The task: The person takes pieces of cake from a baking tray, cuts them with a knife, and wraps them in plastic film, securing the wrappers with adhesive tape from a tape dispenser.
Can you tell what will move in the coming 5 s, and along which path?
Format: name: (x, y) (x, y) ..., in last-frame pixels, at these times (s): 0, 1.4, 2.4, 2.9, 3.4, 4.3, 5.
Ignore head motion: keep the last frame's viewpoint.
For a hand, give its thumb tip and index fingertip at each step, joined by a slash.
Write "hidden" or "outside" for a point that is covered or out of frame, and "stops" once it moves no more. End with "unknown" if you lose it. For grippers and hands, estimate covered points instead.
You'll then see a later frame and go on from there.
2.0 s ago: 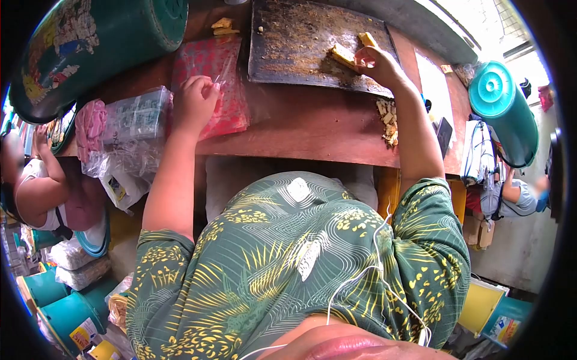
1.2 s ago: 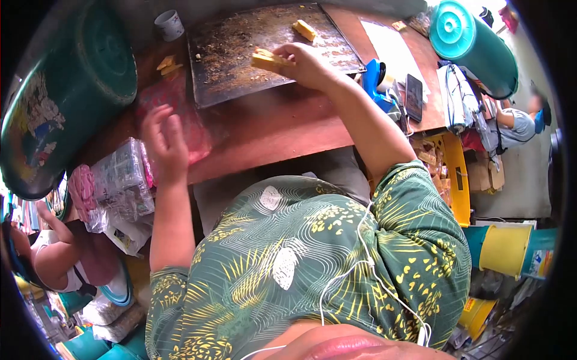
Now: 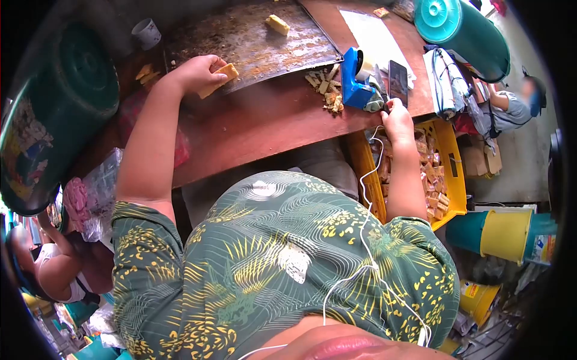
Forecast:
long yellow cake piece: (219, 79) (220, 76) (220, 79) (219, 78) (205, 74) (235, 92) (236, 101)
black-handled knife: (381, 88) (271, 42) (232, 78) (247, 90) (284, 50) stops
left hand: (225, 78)/(223, 68) (224, 82)/(222, 69) (224, 84)/(224, 73) (226, 84)/(216, 64) (207, 81)/(196, 59) (240, 102)/(233, 72) (240, 113)/(235, 73)
right hand: (383, 112)/(390, 105) (298, 73)/(292, 49) (258, 100)/(244, 74) (285, 114)/(265, 91) (299, 63)/(295, 39) (272, 94)/(252, 85) (264, 107)/(255, 98)

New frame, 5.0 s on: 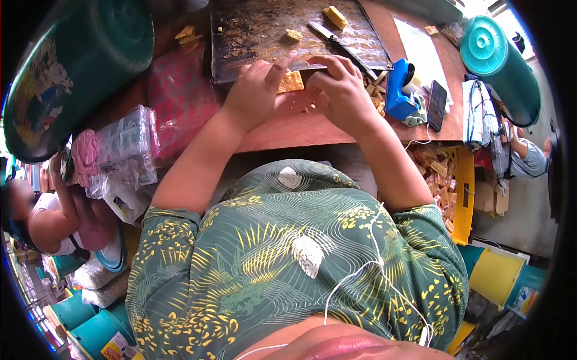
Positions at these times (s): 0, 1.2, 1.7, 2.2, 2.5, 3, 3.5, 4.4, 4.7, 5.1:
long yellow cake piece: (288, 83) (229, 80) (269, 101) (323, 135) (320, 133) (305, 126) (302, 122) (361, 92) (365, 97) (369, 101)
left hand: (287, 96)/(295, 54) (233, 87)/(209, 53) (265, 110)/(245, 65) (293, 135)/(298, 87) (289, 134)/(297, 86) (262, 110)/(266, 96) (249, 106)/(243, 85) (182, 96)/(175, 100) (182, 94)/(174, 99) (164, 79)/(165, 81)
right hand: (316, 96)/(309, 85) (309, 111)/(309, 84) (330, 107)/(332, 91) (299, 139)/(298, 118) (299, 138)/(299, 120) (303, 131)/(301, 113) (298, 126)/(306, 109) (359, 91)/(347, 79) stops

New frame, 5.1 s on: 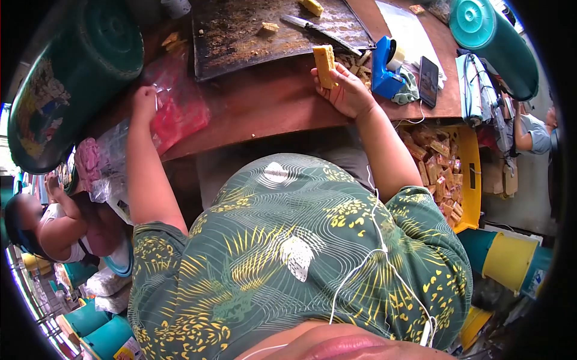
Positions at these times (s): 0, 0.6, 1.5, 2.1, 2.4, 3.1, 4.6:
long yellow cake piece: (325, 67) (313, 72) (266, 108) (266, 108) (266, 108) (266, 108) (276, 111)
clear plastic wrapper with red print: (173, 97) (281, 113) (276, 107) (285, 107) (286, 104) (285, 96) (289, 110)
left hand: (153, 84)/(155, 86) (280, 127)/(274, 97) (249, 91)/(241, 79) (265, 85)/(261, 81) (270, 89)/(263, 85) (276, 80)/(274, 79) (258, 112)/(263, 105)
right hand: (333, 71)/(323, 63) (331, 76)/(327, 68) (302, 147)/(286, 125) (313, 147)/(310, 141) (311, 127)/(309, 120) (305, 113)/(302, 106) (309, 99)/(312, 99)

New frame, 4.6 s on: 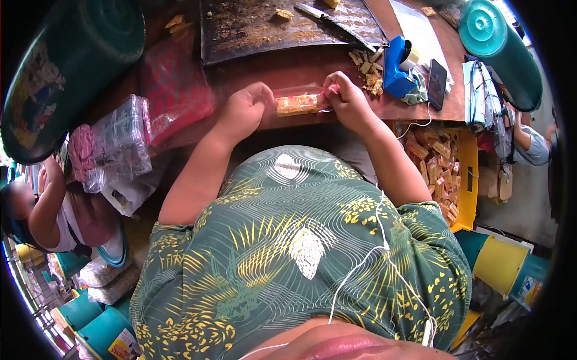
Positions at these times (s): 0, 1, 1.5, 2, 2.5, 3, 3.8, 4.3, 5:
long yellow cake piece: (298, 104) (291, 109) (294, 105) (299, 89) (308, 99) (306, 103) (309, 99) (408, 80) hidden
clear plastic wrapper with red print: (300, 102) (296, 112) (297, 107) (295, 94) (302, 105) (302, 106) (303, 106) (400, 86) hidden
left hand: (267, 102)/(272, 94) (267, 122)/(268, 117) (282, 121)/(276, 98) (295, 111)/(293, 81) (303, 124)/(300, 85) (303, 122)/(302, 89) (298, 87)/(303, 67) (288, 83)/(292, 74) (240, 104)/(240, 100)
right hand: (322, 92)/(324, 92) (328, 119)/(319, 116) (313, 138)/(314, 110) (304, 123)/(300, 119) (422, 75)/(416, 75) (406, 94)/(410, 103) (303, 111)/(312, 96) (398, 99)/(403, 84) outside

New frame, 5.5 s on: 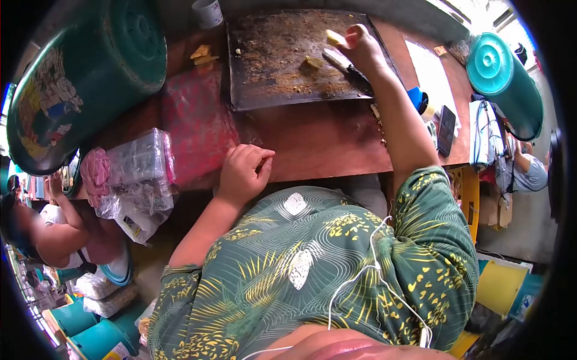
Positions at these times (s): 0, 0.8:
short yellow cake piece: (337, 40) (228, 49)
left hand: (269, 160)/(269, 155) (279, 165)/(281, 157)
right hand: (335, 45)/(348, 32) (234, 61)/(232, 40)

